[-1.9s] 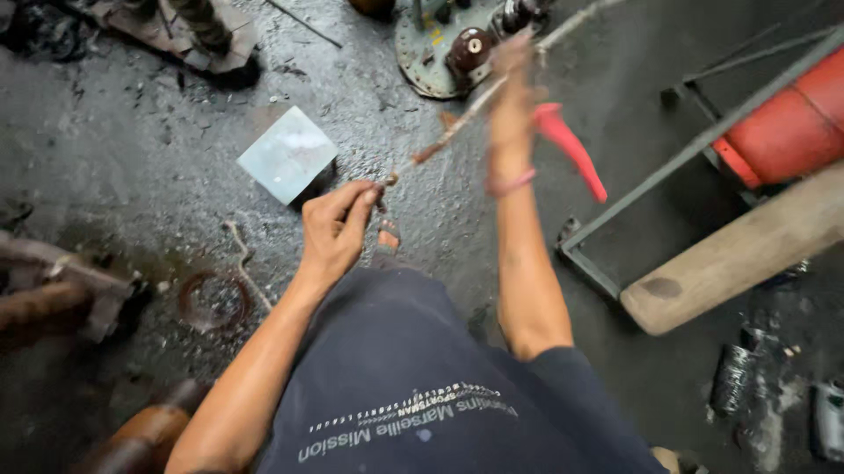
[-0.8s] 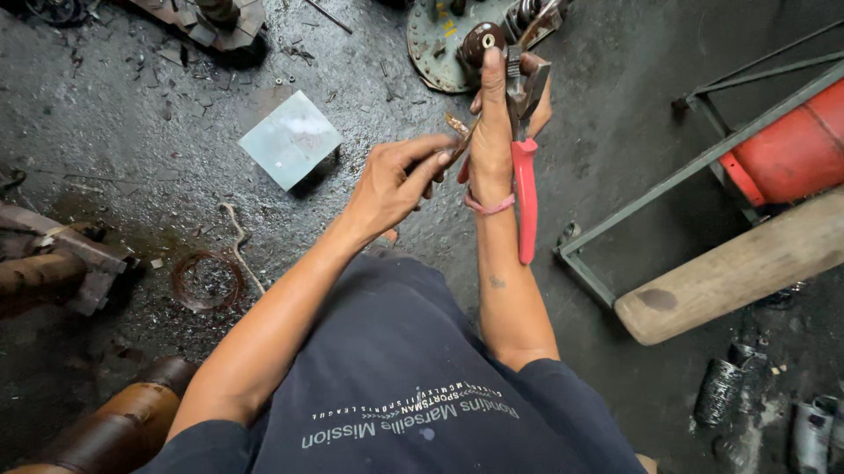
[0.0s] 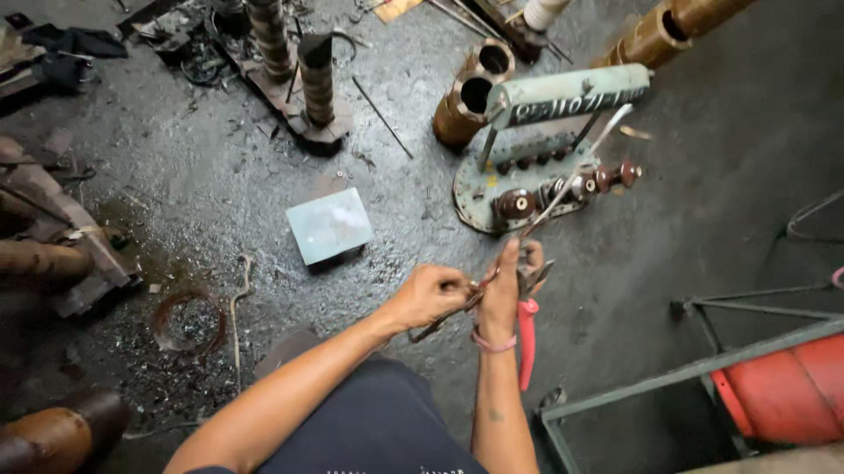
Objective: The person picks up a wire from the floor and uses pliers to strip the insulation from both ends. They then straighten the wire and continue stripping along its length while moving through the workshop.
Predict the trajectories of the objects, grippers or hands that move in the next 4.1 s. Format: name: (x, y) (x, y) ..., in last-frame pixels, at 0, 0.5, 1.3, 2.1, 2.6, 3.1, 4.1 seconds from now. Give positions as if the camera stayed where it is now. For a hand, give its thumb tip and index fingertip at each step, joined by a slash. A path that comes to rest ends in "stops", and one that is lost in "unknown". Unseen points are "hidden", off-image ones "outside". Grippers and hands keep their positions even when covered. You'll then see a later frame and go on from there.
flat silver wire strip: (538, 221) (416, 154) outside outside outside outside outside
red-handled pliers: (526, 311) (410, 247) (259, 62) outside outside outside outside
left hand: (463, 295)/(465, 290) (353, 251)/(353, 244) (176, 84)/(182, 78) outside outside outside outside
right hand: (514, 239)/(510, 251) (383, 177)/(396, 196) outside/(246, 3) outside outside outside outside

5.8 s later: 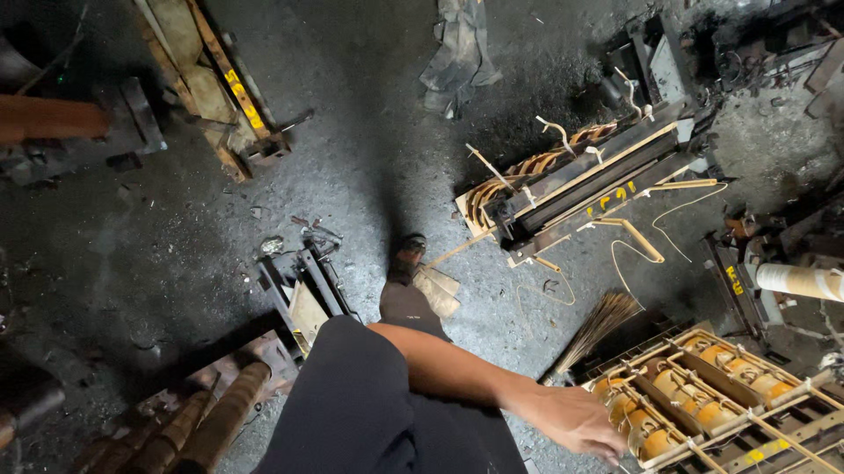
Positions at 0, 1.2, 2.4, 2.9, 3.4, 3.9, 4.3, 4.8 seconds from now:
flat silver wire strip: (622, 467) (666, 393) outside outside outside outside outside outside
left hand: (614, 469)/(619, 457) (607, 457)/(610, 460) outside outside outside outside outside outside

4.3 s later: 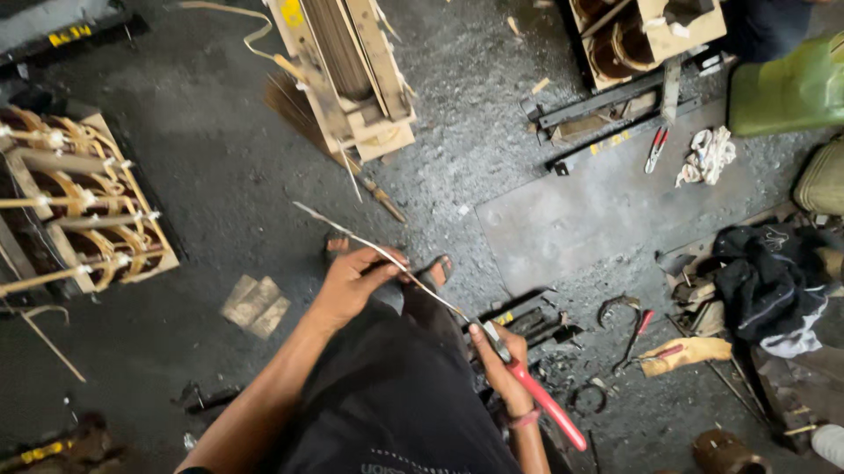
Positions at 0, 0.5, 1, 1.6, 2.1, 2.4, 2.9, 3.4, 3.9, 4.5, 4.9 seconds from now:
flat silver wire strip: (386, 255) (386, 272) (358, 282) (374, 270) (379, 277) (386, 270) (382, 316) (470, 316) (547, 335) (687, 343) outside
red-handled pliers: (520, 373) (538, 370) (509, 386) (499, 404) (505, 416) (507, 420) (473, 442) (570, 432) (629, 457) outside outside
left hand: (393, 269)/(401, 262) (399, 294)/(407, 280) (358, 302)/(366, 290) (389, 310)/(394, 302) (338, 272)/(350, 261) (338, 261)/(349, 251) (330, 258)/(334, 250) (400, 237)/(405, 242) (495, 253)/(496, 260) (707, 305)/(706, 302) outside
right hand: (472, 328)/(482, 348) (491, 332)/(497, 352) (463, 340)/(479, 353) (463, 348)/(477, 365) (474, 356)/(488, 372) (475, 358)/(489, 372) (444, 388)/(466, 403) (539, 388)/(553, 398) (601, 409)/(610, 418) (687, 437)/(679, 452) outside/(840, 402)

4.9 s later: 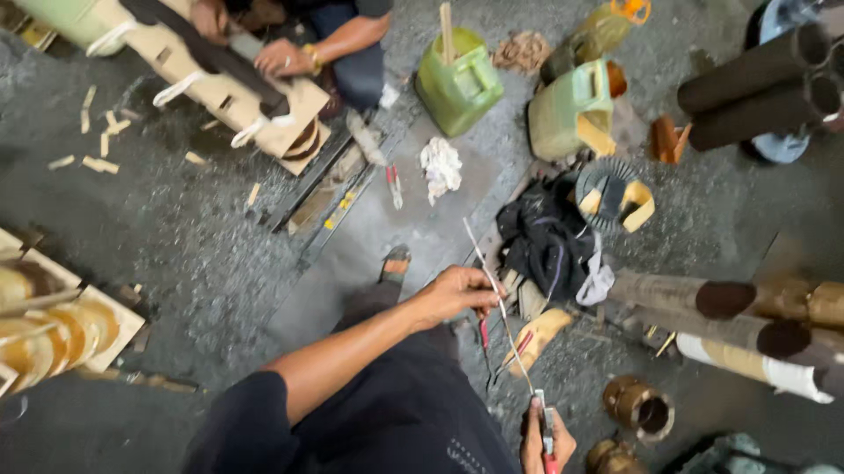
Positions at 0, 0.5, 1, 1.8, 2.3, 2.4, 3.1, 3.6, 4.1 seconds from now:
flat silver wire strip: (501, 305) (496, 206) (430, 250) (292, 444) outside outside outside outside outside
red-handled pliers: (547, 445) (618, 311) (592, 215) (426, 322) (312, 343) (281, 348) outside outside outside
left hand: (492, 301)/(500, 298) (509, 212)/(510, 203) (448, 252)/(437, 240) (286, 455)/(266, 454) outside outside outside outside outside
right hand: (535, 400)/(530, 422) (573, 273)/(588, 282) (536, 221)/(543, 216) (386, 355)/(390, 338) (305, 393)/(289, 384) (275, 397)/(271, 381) outside outside outside

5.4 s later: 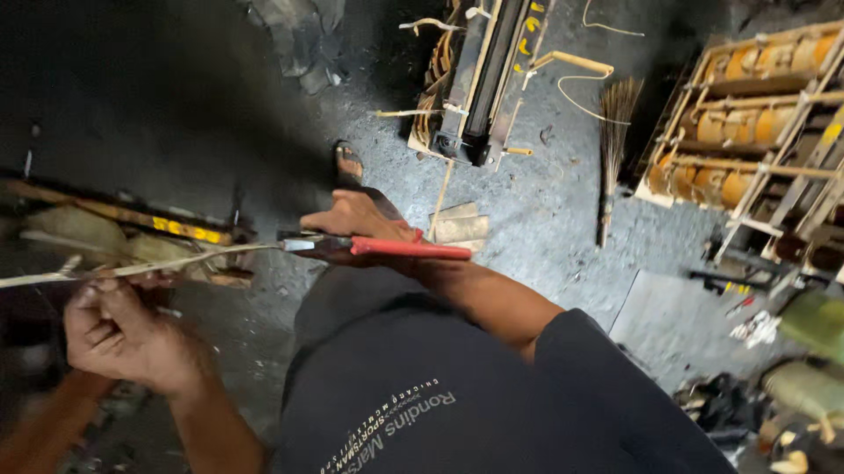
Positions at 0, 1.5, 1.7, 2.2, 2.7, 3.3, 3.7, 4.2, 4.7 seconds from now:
flat silver wire strip: (105, 273) outside outside outside outside outside outside outside outside
red-handled pliers: (363, 246) (255, 180) (284, 144) (299, 74) (314, 70) (345, 61) (324, 74) (281, 57) (330, 61)
left hand: (111, 275)/(133, 274) outside outside (163, 2)/(166, 22) (190, 10)/(196, 20) outside/(200, 3) outside/(185, 6) outside/(181, 7) (224, 6)/(233, 24)
right hand: (321, 245)/(313, 234) (222, 90)/(241, 125) (242, 54)/(255, 86) outside/(273, 24) outside outside/(308, 1) outside/(285, 33) outside outside/(274, 23)

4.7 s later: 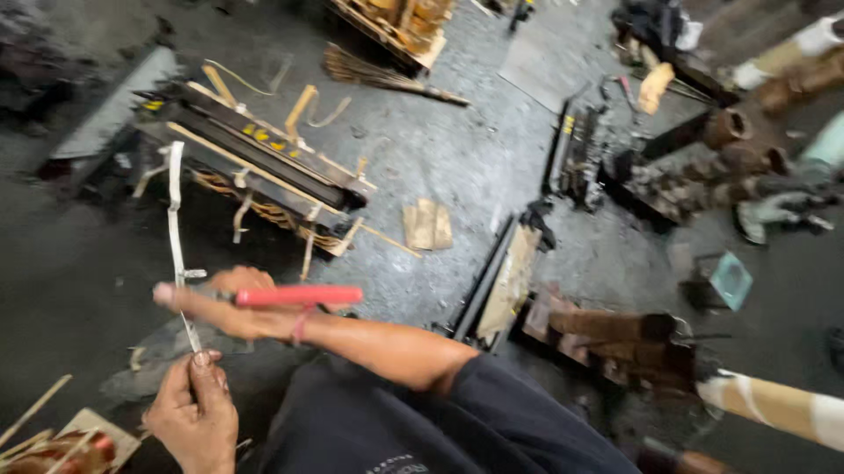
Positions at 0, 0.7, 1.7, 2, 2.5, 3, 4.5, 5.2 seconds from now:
flat silver wire strip: (178, 263) (71, 296) (128, 274) (128, 285) (158, 308) (169, 307) (169, 308) (152, 287)
red-handled pliers: (251, 296) (298, 331) (345, 296) (350, 282) (363, 266) (371, 258) (365, 260) (363, 242)
left hand: (196, 365)/(209, 363) (104, 319)/(128, 298) (126, 289)/(144, 269) (127, 301)/(140, 297) (143, 328)/(155, 324) (161, 331)/(172, 322) (156, 328)/(163, 323) (169, 294)/(176, 284)
right hand: (167, 311)/(214, 333) (241, 338)/(233, 310) (277, 301)/(292, 294) (285, 292)/(290, 285) (298, 283)/(310, 278) (308, 274)/(324, 268) (303, 275)/(312, 270) (296, 251)/(315, 257)

